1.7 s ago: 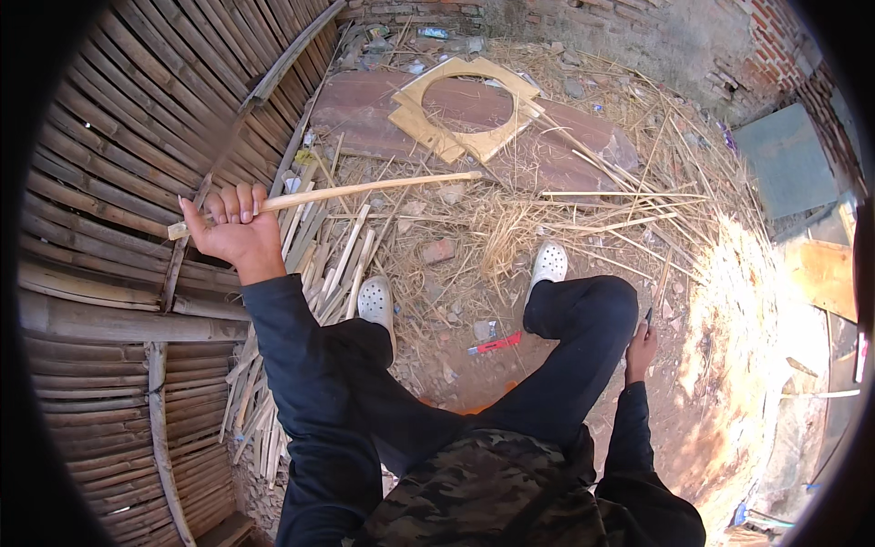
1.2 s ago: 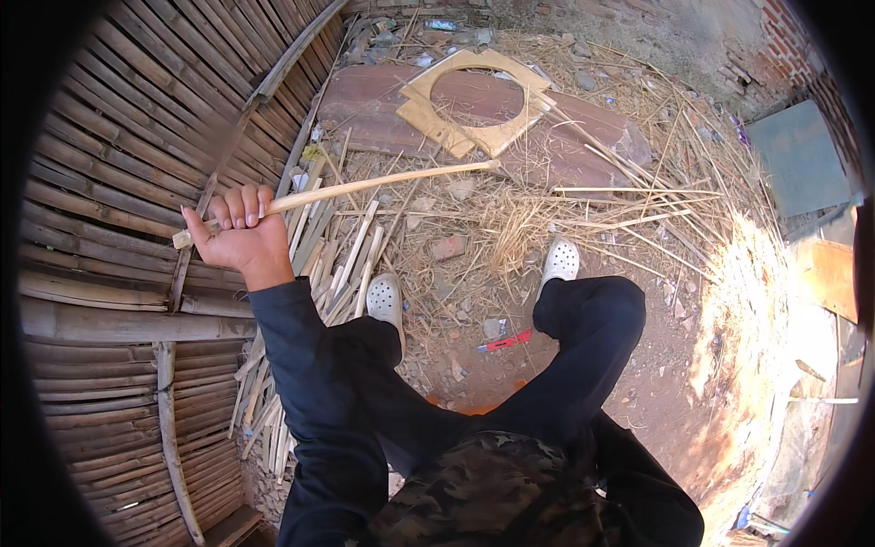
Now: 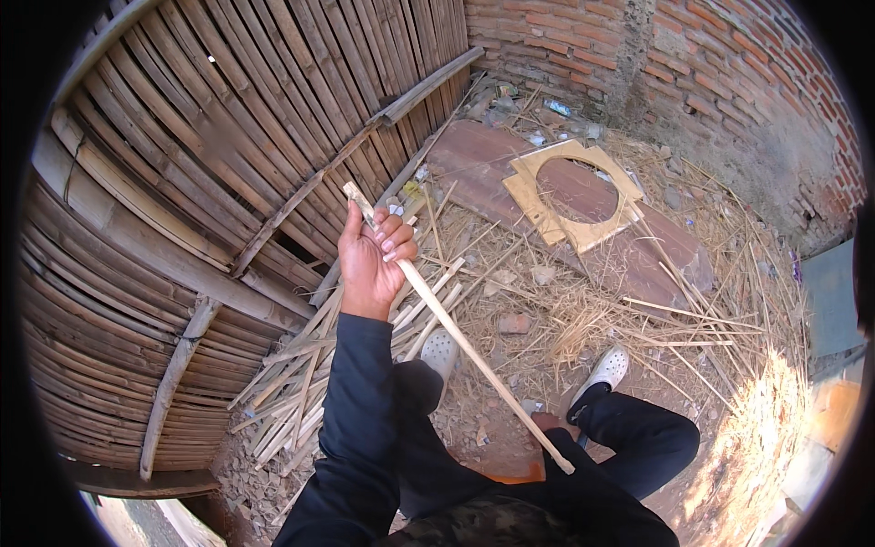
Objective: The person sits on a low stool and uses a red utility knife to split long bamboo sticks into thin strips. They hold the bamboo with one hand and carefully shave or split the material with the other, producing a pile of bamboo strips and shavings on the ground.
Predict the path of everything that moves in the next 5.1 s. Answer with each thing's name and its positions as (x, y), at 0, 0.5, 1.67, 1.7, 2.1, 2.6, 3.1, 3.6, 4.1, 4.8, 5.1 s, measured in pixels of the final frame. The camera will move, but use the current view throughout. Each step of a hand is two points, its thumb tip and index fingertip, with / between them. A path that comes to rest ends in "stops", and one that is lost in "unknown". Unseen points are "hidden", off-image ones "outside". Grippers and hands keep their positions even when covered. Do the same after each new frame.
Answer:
long bamboo strip: (455, 332) (477, 348) (568, 278) (567, 279) (537, 274) (540, 274) (552, 289) (549, 296) (540, 295) (527, 302) (530, 308)
red utility knife: hidden (544, 371) (605, 270) (604, 270) (629, 251) (598, 251) (624, 253) (601, 270) (585, 273) (590, 259) (591, 258)
left hand: (351, 201)/(375, 221) (435, 199)/(456, 220) (567, 305)/(572, 307) (567, 304)/(573, 304) (546, 281)/(551, 278) (549, 286)/(552, 274) (556, 298)/(566, 301) (562, 293)/(573, 295) (555, 294)/(561, 283) (546, 297)/(556, 300) (548, 300)/(557, 302)
right hand: (528, 430)/(533, 422) (528, 375)/(532, 372) (585, 255)/(569, 259) (585, 255)/(569, 259) (633, 232)/(614, 232) (600, 246)/(588, 253) (610, 237)/(598, 245) (570, 269)/(565, 277) (565, 285)/(577, 269) (565, 268)/(590, 268) (567, 266)/(593, 263)

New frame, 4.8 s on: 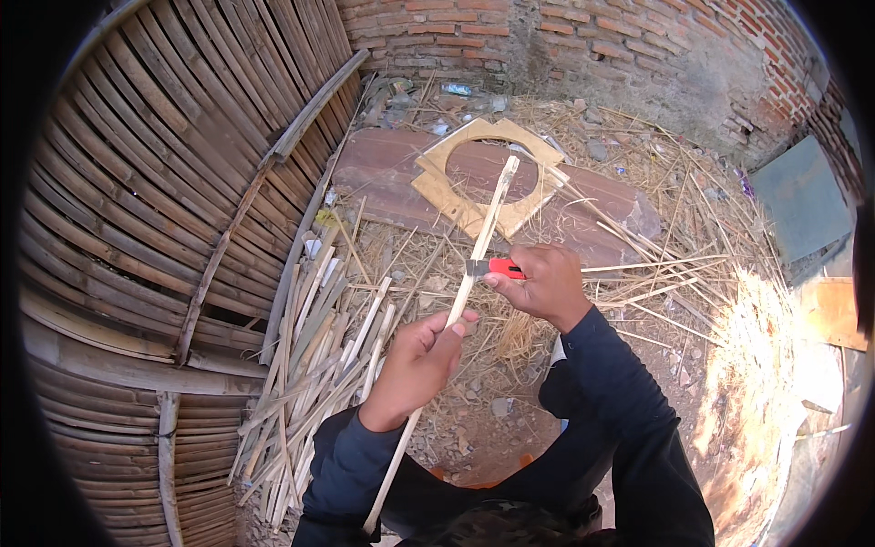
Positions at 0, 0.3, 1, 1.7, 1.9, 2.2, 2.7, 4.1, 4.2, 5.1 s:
long bamboo strip: (446, 335) (452, 340) (473, 344) (477, 360) (477, 360) (460, 352) (461, 359) (442, 354) (444, 354) (450, 363)
red utility knife: (509, 268) (511, 264) (523, 282) (551, 226) (555, 226) (507, 294) (538, 240) (492, 302) (495, 295) (513, 293)
left hand: (465, 327)/(479, 323) (469, 328)/(482, 324) (489, 338)/(502, 330) (495, 348)/(507, 341) (495, 348)/(507, 340) (480, 338)/(493, 328) (478, 355)/(491, 344) (453, 344)/(452, 327) (454, 342)/(453, 322) (470, 328)/(481, 321)
right hand: (484, 283)/(516, 272) (488, 277)/(520, 263) (500, 295)/(531, 285) (525, 239)/(551, 242) (535, 224)/(557, 232) (484, 305)/(513, 295) (515, 243)/(545, 253) (469, 316)/(501, 306) (472, 307)/(503, 298) (495, 294)/(525, 305)

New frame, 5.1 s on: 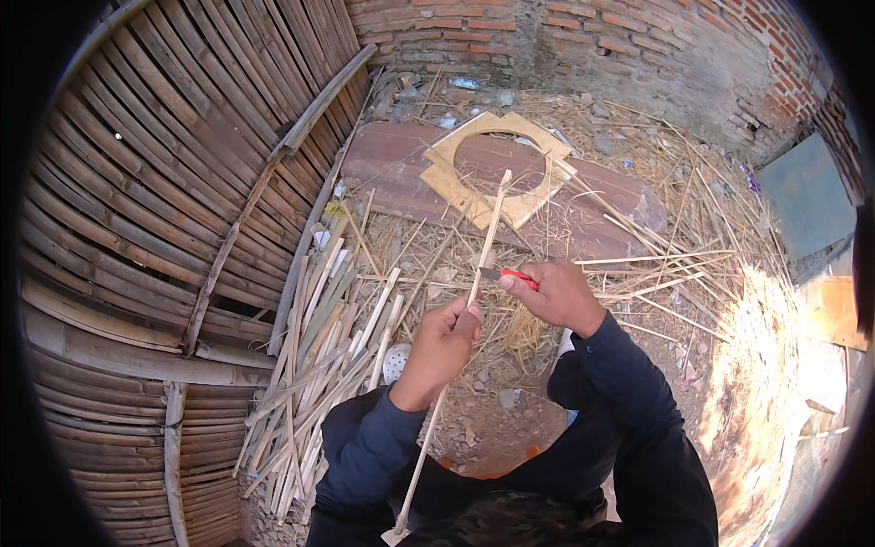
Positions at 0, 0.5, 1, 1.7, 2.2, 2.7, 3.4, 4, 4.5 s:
long bamboo strip: (458, 349) (459, 335) (467, 353) (467, 314) (452, 333) (470, 345) (452, 335) (446, 341) (472, 349)
red utility knife: (520, 279) (514, 263) (541, 216) (515, 263) (491, 299) (538, 217) (503, 278) (494, 289) (544, 220)
left hand: (477, 313)/(488, 306) (476, 311)/(485, 290) (484, 329)/(488, 312) (475, 319)/(483, 300) (458, 330)/(461, 305) (475, 343)/(478, 323) (464, 317)/(477, 303) (459, 325)/(472, 309) (483, 339)/(494, 324)
right hand: (502, 279)/(531, 291) (492, 272)/(524, 268) (526, 215)/(543, 243) (491, 274)/(517, 274) (470, 312)/(503, 301) (520, 223)/(546, 233) (483, 290)/(514, 280) (476, 293)/(511, 291) (519, 222)/(545, 238)

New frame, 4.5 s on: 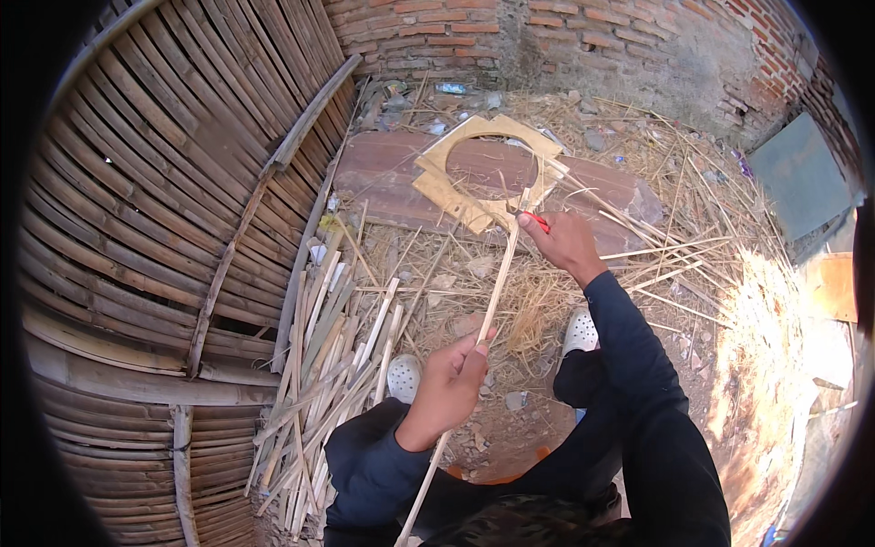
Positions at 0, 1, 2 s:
red utility knife: (539, 223) (519, 251) (499, 268)
left hand: (486, 348)/(496, 331) (468, 339)/(482, 328) (466, 326)/(487, 334)
right hand: (514, 226)/(541, 241) (503, 253)/(528, 260) (478, 283)/(510, 268)

